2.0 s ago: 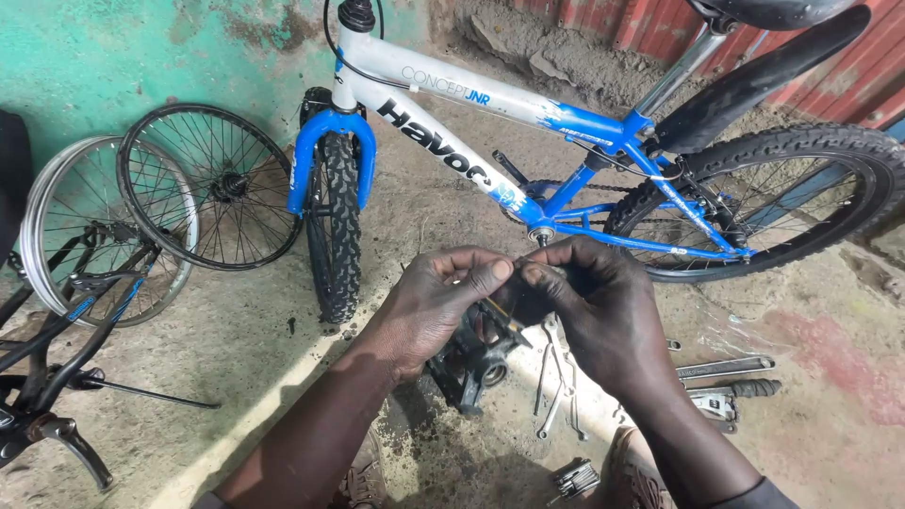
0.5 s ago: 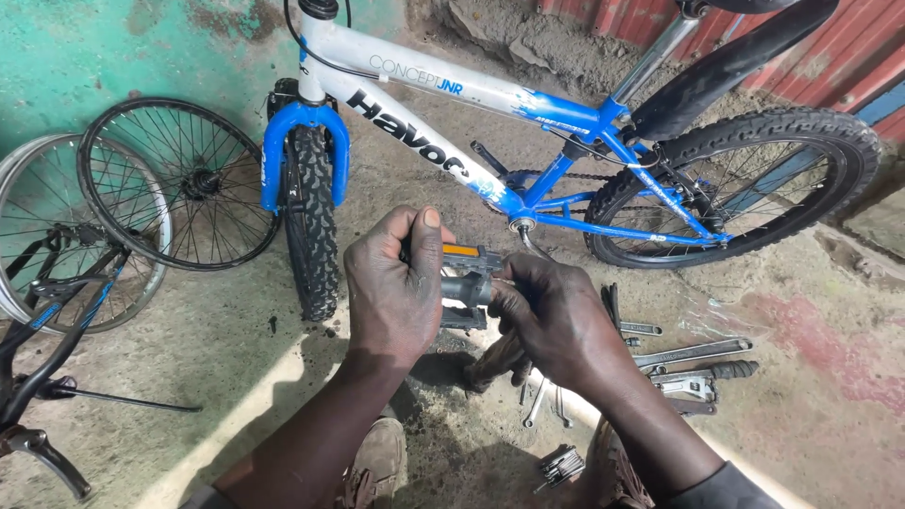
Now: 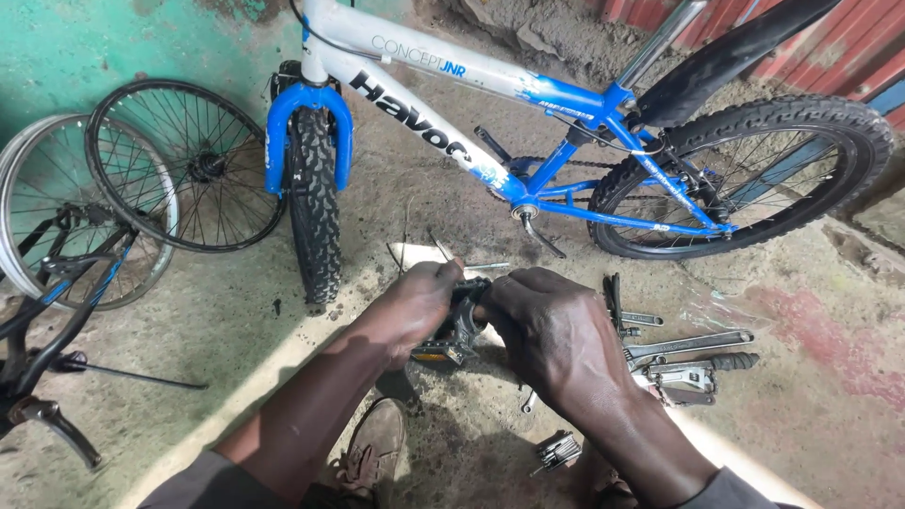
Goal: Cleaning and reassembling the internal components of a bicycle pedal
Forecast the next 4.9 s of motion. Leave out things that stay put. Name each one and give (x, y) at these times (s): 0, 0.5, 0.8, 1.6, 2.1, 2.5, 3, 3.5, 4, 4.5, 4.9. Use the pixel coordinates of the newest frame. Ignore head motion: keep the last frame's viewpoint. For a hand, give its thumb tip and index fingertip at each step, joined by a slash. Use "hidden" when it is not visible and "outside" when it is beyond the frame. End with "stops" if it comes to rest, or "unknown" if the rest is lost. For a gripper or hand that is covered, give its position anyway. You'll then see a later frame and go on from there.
black bicycle pedal with orange reflectors: (452, 325) (463, 303) (468, 307) (289, 401) outside outside outside outside outside outside (191, 350)
dark greasy rag: (518, 349) (541, 352) (545, 354) (541, 362) stops
yellow toothbrush: hidden hidden hidden hidden outside (192, 508) outside outside outside outside (287, 328)
small red bucket: hidden hidden hidden outside outside outside (206, 484) (203, 502) outside outside hidden
left hand: (446, 260)/(456, 285) (453, 232)/(459, 263) (458, 236)/(472, 266) (245, 375)/(275, 380) (111, 481)/(117, 477) outside (165, 488)/(158, 501) (171, 508)/outside outside outside (146, 345)/(156, 339)
right hand: (483, 304)/(493, 315) (544, 284)/(539, 307) (520, 300)/(524, 319) (323, 394)/(329, 379) (227, 450)/(230, 460) outside (267, 484)/(247, 465) (284, 494)/(296, 500) outside outside (337, 327)/(338, 325)

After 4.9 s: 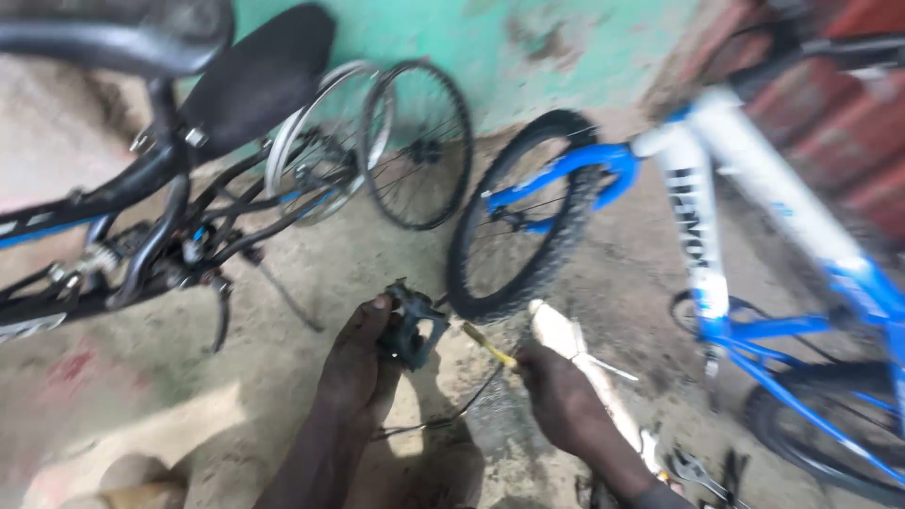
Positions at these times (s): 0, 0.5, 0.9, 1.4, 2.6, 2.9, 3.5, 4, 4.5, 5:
black bicycle pedal with orange reflectors: (410, 327) (674, 376) (736, 403) (737, 400) (690, 393) (700, 390) (669, 402) (735, 387) (745, 408) (678, 387)
yellow toothbrush: (502, 356) (889, 451) outside outside (890, 484) (840, 498) outside outside (839, 496) (850, 489)
left hand: (384, 304)/(388, 302) (668, 290)/(663, 343) (767, 312)/(752, 350) (768, 305)/(750, 358) (713, 299)/(696, 347) (722, 297)/(717, 346) (723, 320)/(676, 345) (735, 285)/(733, 332) (762, 312)/(739, 356) (703, 285)/(685, 345)
right hand: (521, 371)/(516, 367) (831, 451)/(818, 441) outside outside/(900, 457) (823, 481)/(798, 456) (765, 484)/outside (865, 489)/(834, 450) (779, 501)/outside (767, 483)/outside (790, 482)/(796, 508)

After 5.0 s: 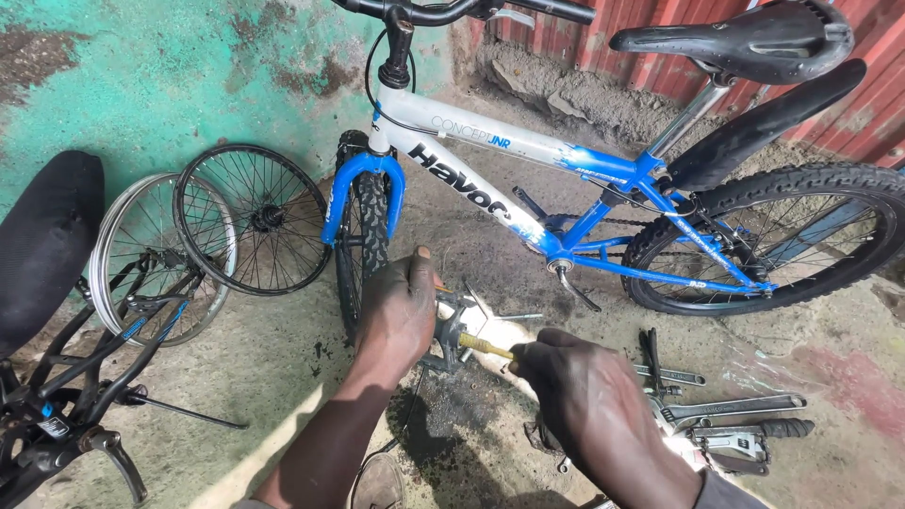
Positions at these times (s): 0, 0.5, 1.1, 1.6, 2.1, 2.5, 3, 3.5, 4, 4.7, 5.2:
yellow toothbrush: (506, 353) (505, 354) (509, 342) (525, 323) (515, 352) (493, 352) (502, 357) (507, 362) (509, 361) (550, 344) (522, 354)
left hand: (421, 248)/(441, 297) (429, 259)/(428, 310) (453, 265)/(452, 299) (464, 311)/(453, 308) (465, 301)/(451, 298) (451, 290)/(438, 292) (457, 297)/(444, 303) (467, 304)/(454, 310) (466, 303)/(453, 306) (442, 280)/(439, 288) (454, 278)/(452, 294)
right hand: (523, 363)/(538, 379) (529, 364)/(528, 390) (524, 344)/(519, 350) (538, 332)/(531, 317) (513, 367)/(516, 362) (517, 365)/(526, 389) (514, 368)/(513, 381) (531, 376)/(524, 398) (519, 375)/(527, 401) (560, 354)/(553, 385) (529, 368)/(555, 391)

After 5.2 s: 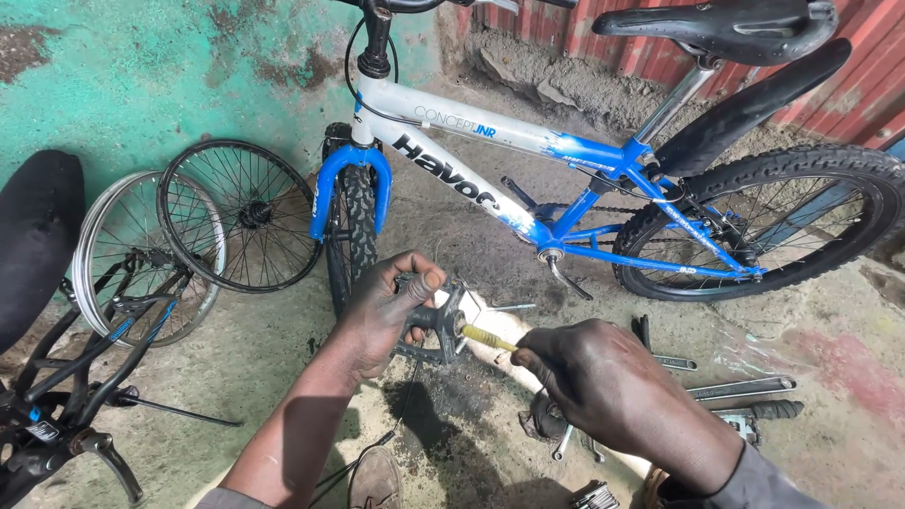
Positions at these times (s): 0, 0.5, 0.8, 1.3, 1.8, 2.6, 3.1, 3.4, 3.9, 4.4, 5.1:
black bicycle pedal with orange reflectors: (430, 320) (425, 312) (432, 318) (436, 320) (422, 262) (446, 286) (452, 297) (463, 315) (465, 337) (455, 346) (455, 330)
yellow toothbrush: (509, 346) (519, 324) (514, 317) (512, 343) (523, 285) (522, 284) (516, 298) (503, 309) (507, 338) (497, 336) (493, 351)
left hand: (439, 271)/(438, 287) (430, 261)/(438, 264) (445, 269)/(446, 281) (451, 279)/(442, 287) (446, 275)/(426, 268) (456, 319)/(436, 272) (475, 341)/(451, 252) (471, 361)/(464, 280) (446, 362)/(476, 295) (467, 377)/(478, 375) (433, 352)/(462, 286)
right hand: (516, 360)/(543, 382) (534, 333)/(538, 337) (543, 341)/(520, 329) (507, 353)/(517, 369) (540, 305)/(516, 283) (552, 294)/(531, 274) (544, 304)/(525, 291) (530, 321)/(510, 303) (516, 336)/(517, 345) (527, 333)/(503, 327) (503, 367)/(491, 363)

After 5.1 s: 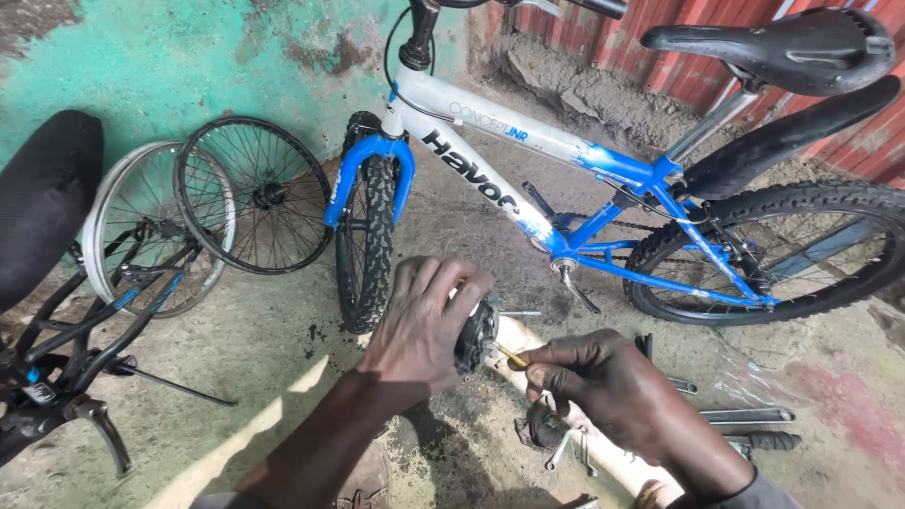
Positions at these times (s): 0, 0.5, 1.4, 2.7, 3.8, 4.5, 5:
black bicycle pedal with orange reflectors: (477, 334) (467, 358) (471, 369) (467, 364) (466, 425) (569, 290) (532, 259)
dark greasy rag: (549, 421) (549, 421) (549, 421) (567, 292) (703, 399) (617, 326) (599, 323)
yellow toothbrush: (516, 359) (518, 357) (618, 496) (513, 419) stops
left hand: (451, 354)/(488, 290) (469, 392)/(478, 376) (485, 385)/(452, 350) (470, 395)/(451, 349) (461, 436)/(440, 403) (600, 283)/(621, 274) (527, 228)/(597, 234)
right hand: (525, 376)/(511, 371) (541, 363)/(537, 367) (637, 436)/(639, 431) (568, 396)/(549, 408) (853, 219)/(860, 246) (632, 261)/(635, 282) (638, 259)/(599, 268)

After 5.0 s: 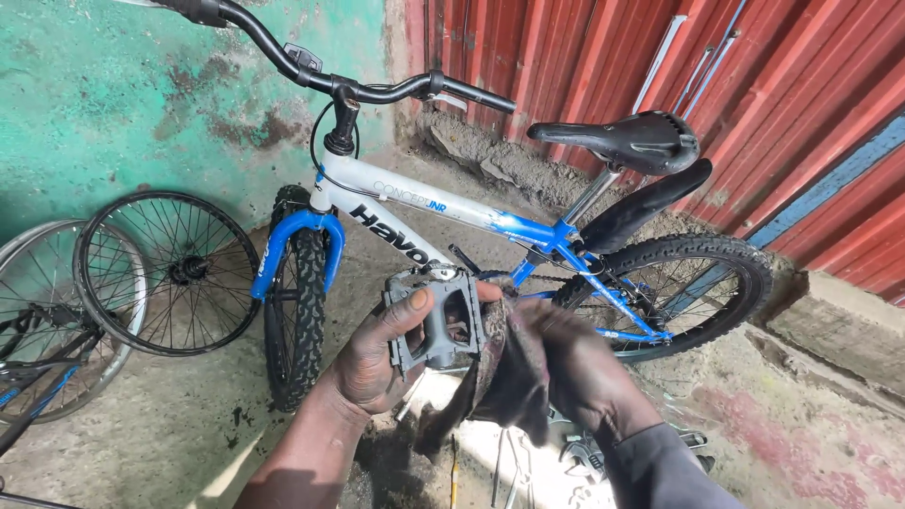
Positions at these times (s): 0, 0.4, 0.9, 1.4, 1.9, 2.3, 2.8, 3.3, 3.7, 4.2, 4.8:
black bicycle pedal with orange reflectors: (437, 320) (418, 326) (424, 352) (412, 323) (403, 313) (412, 316) (435, 338) (431, 360) (419, 350) (400, 373) (445, 310)
dark greasy rag: (501, 370) (511, 399) (492, 380) (518, 358) (482, 383) (506, 366) (472, 386) (465, 388) (458, 411) (444, 420) (471, 390)
left hand: (428, 295)/(491, 294) (409, 297)/(472, 308) (431, 329)/(469, 341) (411, 297)/(461, 302) (398, 279)/(447, 285) (448, 358)/(433, 271) (413, 366)/(441, 289) (401, 394)/(448, 316) (373, 344)/(422, 297) (404, 407)/(411, 334) (434, 325)/(441, 324)
right hand: (534, 311)/(504, 321) (501, 347)/(475, 325) (502, 318)/(489, 327) (556, 293)/(525, 289) (499, 341)/(468, 324) (492, 348)/(468, 334) (458, 379)/(463, 384) (438, 387)/(441, 372) (447, 376)/(442, 383) (424, 410)/(442, 418) (470, 338)/(466, 352)

